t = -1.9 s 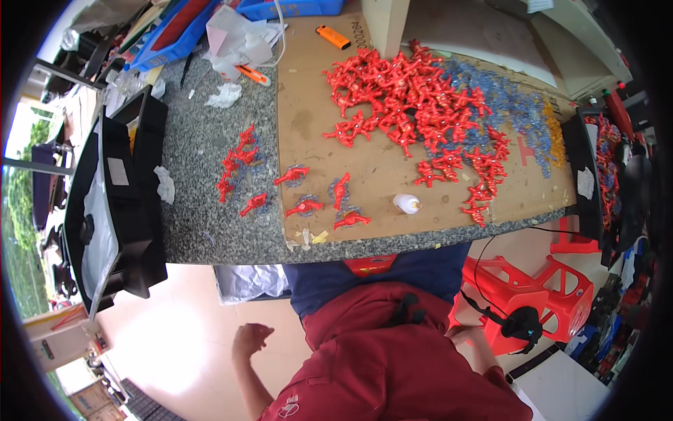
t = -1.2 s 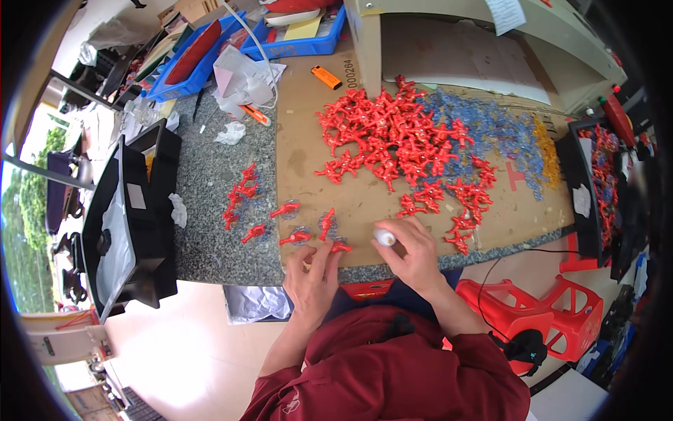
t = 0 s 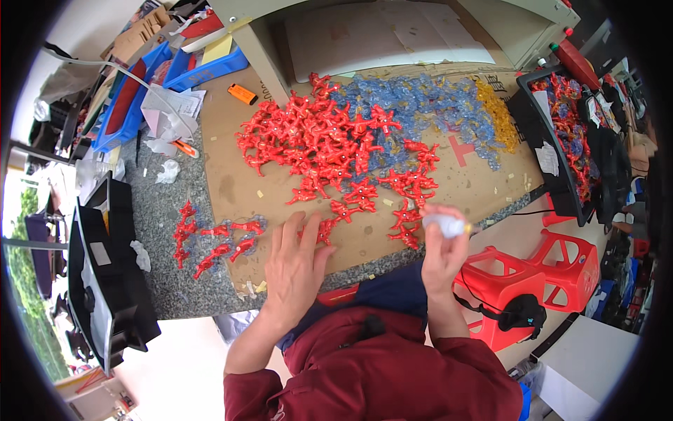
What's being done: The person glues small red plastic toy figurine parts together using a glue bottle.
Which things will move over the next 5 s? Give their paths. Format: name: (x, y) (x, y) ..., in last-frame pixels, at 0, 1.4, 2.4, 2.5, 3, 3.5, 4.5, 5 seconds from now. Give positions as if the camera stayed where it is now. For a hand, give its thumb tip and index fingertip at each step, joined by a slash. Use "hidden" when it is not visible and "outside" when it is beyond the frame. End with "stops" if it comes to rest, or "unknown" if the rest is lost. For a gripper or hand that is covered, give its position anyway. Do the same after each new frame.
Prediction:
white glue bottle: (446, 225) (364, 268) (374, 291) (373, 291) (386, 285) (323, 246) (314, 246) (314, 246)
red toy figurine: (327, 228) (328, 285) (305, 284) (306, 284) (310, 283) (301, 291) (330, 283) (332, 299)
translucent blue toy part: hidden hidden hidden hidden hidden hidden (358, 263) (359, 301)
left hand: (330, 249)/(322, 221) (334, 292)/(319, 278) (292, 286)/(310, 270) (295, 286)/(311, 269) (299, 287)/(315, 268) (297, 295)/(304, 282) (323, 285)/(334, 270) (329, 304)/(330, 292)
right hand: (428, 225)/(438, 207) (335, 275)/(339, 252) (345, 305)/(343, 277) (345, 305)/(343, 277) (357, 301)/(356, 274) (316, 257)/(317, 235) (364, 275)/(364, 258) (361, 307)/(358, 289)

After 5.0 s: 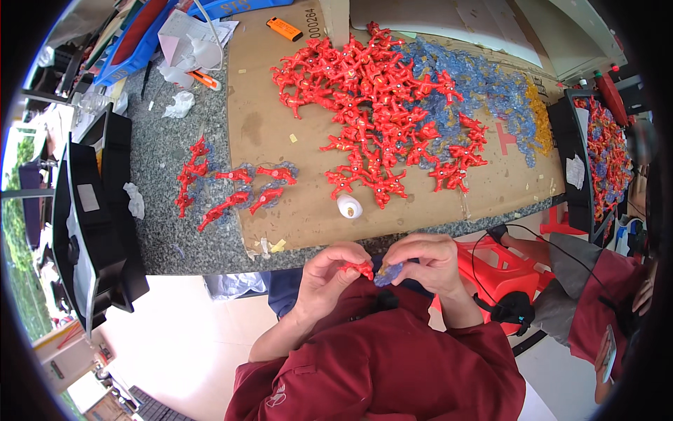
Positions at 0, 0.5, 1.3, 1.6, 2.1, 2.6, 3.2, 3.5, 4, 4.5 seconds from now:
red toy figurine: (360, 268) (365, 270) (362, 269) (358, 267) (360, 269) (361, 270) (353, 283) (353, 283) (353, 288) (317, 259)
translucent blue toy part: (388, 274) (380, 277) (377, 278) (373, 274) (376, 276) (374, 281) (364, 294) (362, 296) (363, 298) (333, 255)
left hand: (354, 274)/(359, 261) (359, 270)/(365, 262) (360, 271)/(363, 261) (355, 271)/(354, 260) (360, 273)/(359, 262) (362, 274)/(363, 263) (349, 295)/(350, 280) (348, 290)/(349, 284) (357, 296)/(356, 285) (322, 262)/(318, 250)
right hand: (388, 280)/(390, 261) (385, 281)/(380, 264) (378, 283)/(378, 264) (377, 275)/(377, 258) (381, 278)/(379, 263) (377, 286)/(379, 269) (363, 301)/(372, 282) (360, 303)/(373, 286) (362, 303)/(374, 286) (364, 282)/(376, 242)

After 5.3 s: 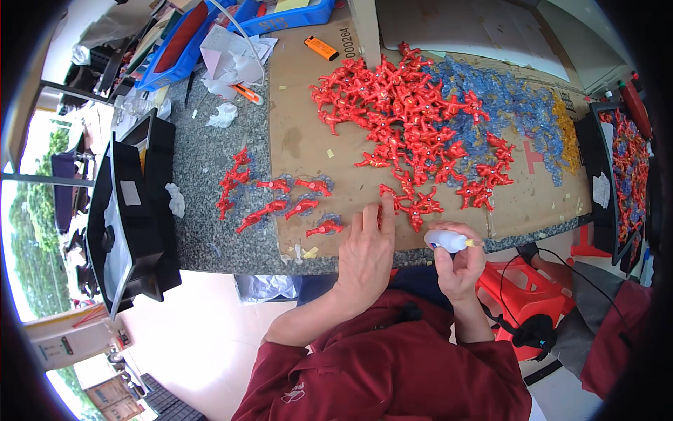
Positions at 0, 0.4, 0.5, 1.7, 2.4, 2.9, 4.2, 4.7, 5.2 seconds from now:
white glue bottle: (448, 241) (433, 234) (434, 244) (422, 286) (453, 264) (428, 224) stops
red toy figurine: (389, 197) (390, 256) (385, 257) (367, 263) (374, 262) (378, 268) (393, 276) (391, 283) (384, 275)
translucent blue toy part: hidden hidden hidden hidden hidden hidden (417, 288) (413, 297) (404, 274)
left hand: (380, 233)/(381, 196) (388, 257)/(388, 242) (383, 260)/(388, 247) (356, 261)/(372, 253) (359, 257)/(377, 254) (364, 263)/(380, 259) (379, 274)/(394, 266) (386, 284)/(391, 275) (377, 277)/(386, 266)
right hand: (437, 248)/(449, 224) (423, 245)/(434, 218) (420, 255)/(429, 227) (407, 293)/(417, 267) (436, 274)/(450, 247) (425, 238)/(441, 212) (416, 294)/(413, 273) (415, 300)/(417, 287) (416, 281)/(417, 275)

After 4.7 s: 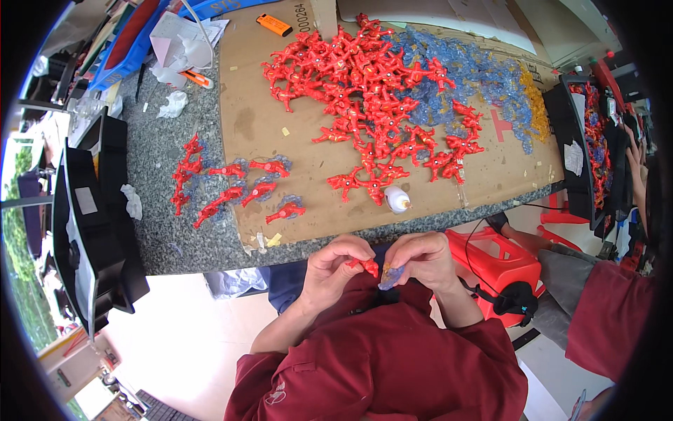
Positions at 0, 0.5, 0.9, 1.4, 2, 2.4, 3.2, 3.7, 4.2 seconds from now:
white glue bottle: (396, 198) (396, 198) (396, 198) (396, 198) (396, 198) (396, 198) (396, 198) (397, 199) (424, 211)
red toy figurine: (365, 265) (355, 257) (358, 263) (365, 266) (360, 274) (358, 280) (297, 269) (262, 221) (262, 221)
red toy figurine: (345, 182) (345, 182) (345, 182) (345, 182) (345, 182) (345, 182) (345, 182) (345, 182) (356, 216)
translucent blue toy part: (390, 277) (377, 254) (385, 271) (381, 276) (380, 279) (373, 287) (315, 267) (265, 210) (265, 210)
left hand: (359, 266)/(363, 256) (348, 259)/(357, 247) (348, 263)/(355, 253) (357, 267)/(365, 257) (363, 278)/(361, 266) (359, 278)/(358, 272) (303, 272)/(298, 257) (314, 250)/(303, 231) (353, 226)/(347, 193)
right hand: (392, 280)/(393, 267) (390, 260)/(391, 253) (388, 269)/(390, 261) (386, 276)/(387, 264) (379, 282)/(385, 264) (375, 292)/(382, 274) (380, 274)/(389, 246) (389, 209)/(405, 187) (409, 217)/(418, 191)

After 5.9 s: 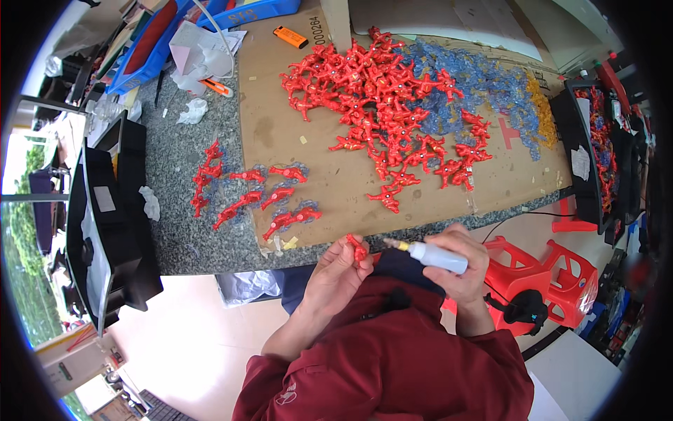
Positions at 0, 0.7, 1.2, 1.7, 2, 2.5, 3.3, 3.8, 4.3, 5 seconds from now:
white glue bottle: (436, 257) (410, 201) stops
red toy figurine: (356, 248) (361, 250) (376, 250) (385, 264) (381, 272) (384, 273) (382, 273) (378, 277) (384, 284) hidden
translucent blue toy part: hidden hidden hidden (422, 245) (407, 271) (404, 281) (398, 280) (390, 287) (391, 291) hidden
left hand: (343, 245)/(357, 240) (352, 252)/(362, 243) (364, 252)/(373, 243) (375, 266)/(384, 254) (371, 272)/(378, 264) (378, 276)/(374, 271) (378, 275)/(375, 270) (378, 277)/(377, 270) (380, 285)/(380, 277) (331, 229)/(345, 207)
right hand: (420, 267)/(426, 241) (452, 163)/(459, 151) (462, 125)/(466, 126) (436, 242)/(437, 236) (411, 277)/(405, 255) (406, 279)/(405, 269) (396, 283)/(397, 264) (390, 293)/(395, 276) (390, 293)/(393, 281) (413, 236)/(427, 213)

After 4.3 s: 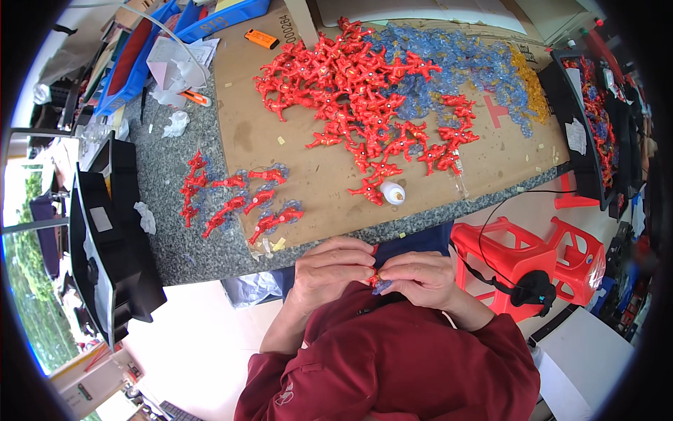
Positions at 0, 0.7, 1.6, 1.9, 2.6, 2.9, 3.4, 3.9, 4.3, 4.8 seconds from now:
white glue bottle: (392, 193) (392, 193) (432, 220) (431, 236) (415, 260) (421, 263) (438, 231) (391, 200) (385, 201) (385, 201)
red toy figurine: (373, 280) hidden (309, 204) stops
red toy figurine: (368, 192) (368, 192) (375, 215) (372, 244) (356, 244) (359, 245) (361, 249) (355, 251) (355, 256) (351, 254)
translucent blue toy part: (382, 286) hidden (312, 194) stops
left hand: (371, 280)/(370, 272) (317, 227)/(327, 204) (383, 230)/(375, 211) (379, 259)/(369, 235) (365, 256)/(356, 232) (368, 257)/(359, 232) (366, 263)/(361, 240) (362, 266)/(359, 247) (360, 266)/(352, 234) (349, 263)/(355, 242)
right hand: (382, 287)/(384, 275) (402, 227)/(414, 203) (418, 230)/(424, 200) (417, 251)/(426, 217) (400, 269)/(407, 239) (402, 271)/(409, 242) (417, 243)/(425, 215) (392, 213)/(401, 186) (436, 123)/(439, 113) (442, 180)/(443, 172)

